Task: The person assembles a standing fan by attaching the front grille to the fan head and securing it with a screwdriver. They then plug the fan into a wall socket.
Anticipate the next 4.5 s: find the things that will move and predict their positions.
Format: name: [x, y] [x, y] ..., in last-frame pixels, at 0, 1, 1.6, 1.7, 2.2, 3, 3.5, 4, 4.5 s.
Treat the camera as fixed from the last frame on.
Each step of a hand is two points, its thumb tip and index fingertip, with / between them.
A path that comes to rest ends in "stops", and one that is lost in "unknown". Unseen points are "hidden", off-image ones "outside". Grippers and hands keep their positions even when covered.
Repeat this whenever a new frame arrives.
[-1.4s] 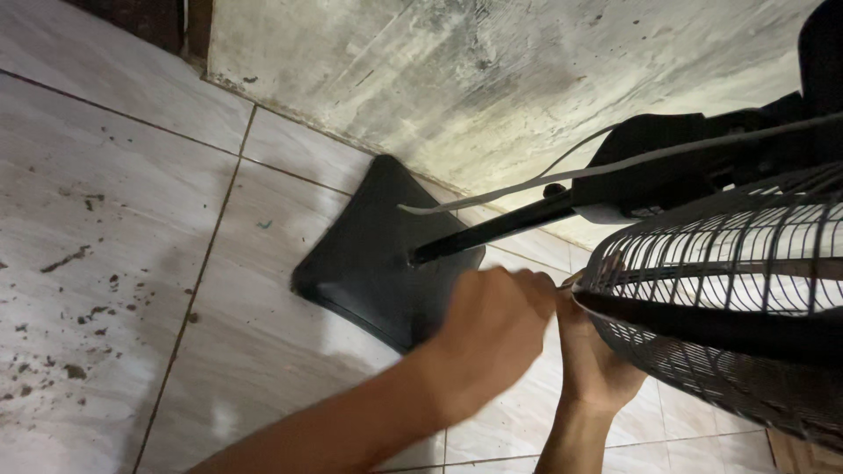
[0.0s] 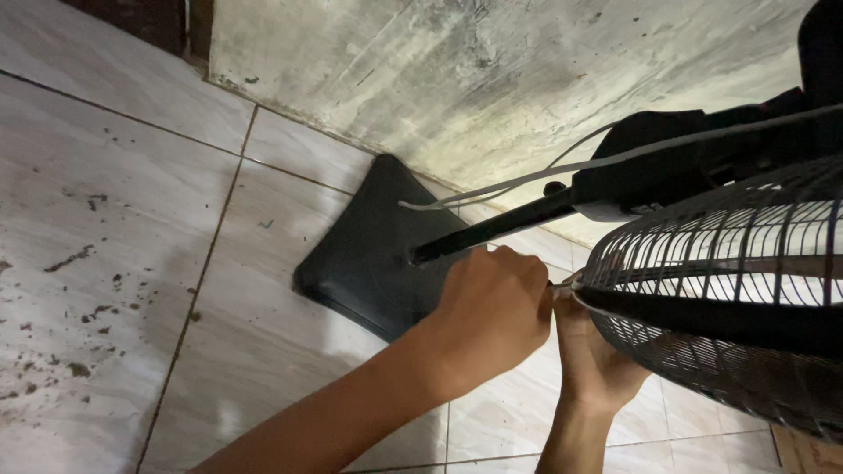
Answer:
small black-handled screwdriver: [553, 286] [527, 288] [560, 304] [563, 303] [548, 308] [454, 328] [336, 372] [338, 349] hidden
left hand: [546, 294]/[526, 296] [550, 299]/[518, 311] [530, 327]/[531, 317] [531, 327]/[534, 315] [555, 318]/[562, 298] [455, 341]/[459, 318] [330, 363]/[334, 343] [310, 327]/[297, 294] [542, 379]/[490, 243]
right hand: [679, 312]/[641, 278] [653, 309]/[625, 276] [653, 313]/[631, 278] [657, 315]/[633, 279] [658, 313]/[627, 277] [558, 327]/[535, 285] [358, 348]/[340, 332] [376, 318]/[333, 286] [766, 334]/[558, 269]

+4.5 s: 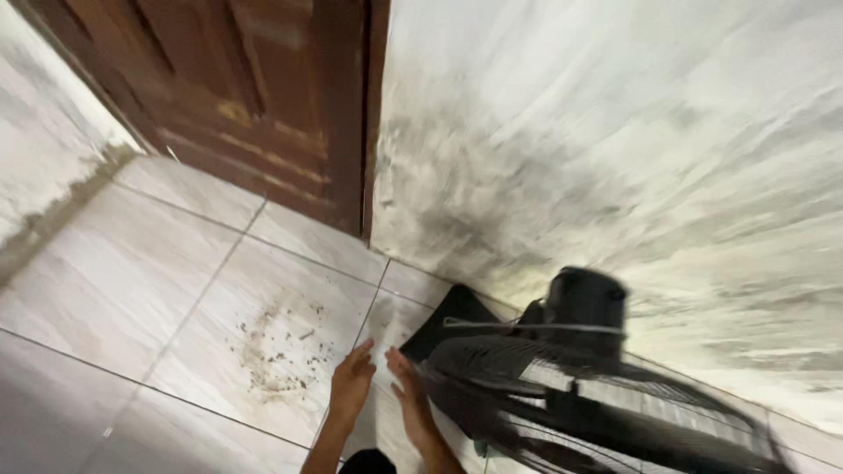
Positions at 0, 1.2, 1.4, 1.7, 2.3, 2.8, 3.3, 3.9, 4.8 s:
grey power cord with plug: [527, 325] [457, 327] [453, 326] [466, 337] [508, 350] [555, 342] [581, 375] [630, 234] outside
left hand: [370, 368]/[370, 342] [489, 337]/[490, 330] [483, 342]/[480, 341] [485, 336]/[482, 327] [579, 316]/[545, 324] [677, 272]/[653, 274] [649, 293]/[603, 320] [647, 249]/[628, 265] unknown
right hand: [403, 364]/[393, 350] [496, 339]/[497, 331] [494, 336]/[489, 321] [538, 332]/[547, 321] [532, 346]/[531, 361] [549, 339]/[544, 343] [587, 333]/[590, 330] [676, 112]/[658, 120] unknown

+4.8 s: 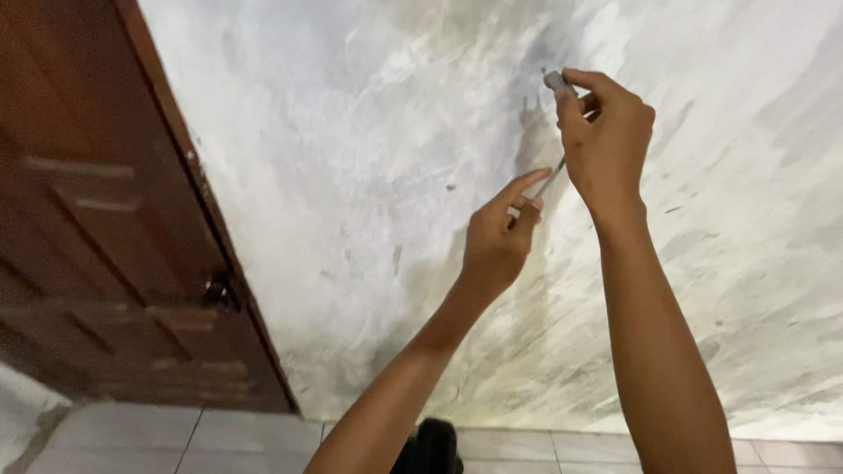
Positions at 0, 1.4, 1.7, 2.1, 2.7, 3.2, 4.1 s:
grey power cord with plug: [551, 178] [535, 34] [531, 34] [532, 68] [505, 122] stops
left hand: [538, 204]/[546, 174] [559, 70]/[564, 44] [557, 70]/[556, 52] [554, 90]/[545, 66] [423, 308]/[423, 293] [419, 384]/[424, 360] outside/[444, 453]
right hand: [562, 89]/[563, 74] outside outside outside [567, 235]/[556, 225] unknown

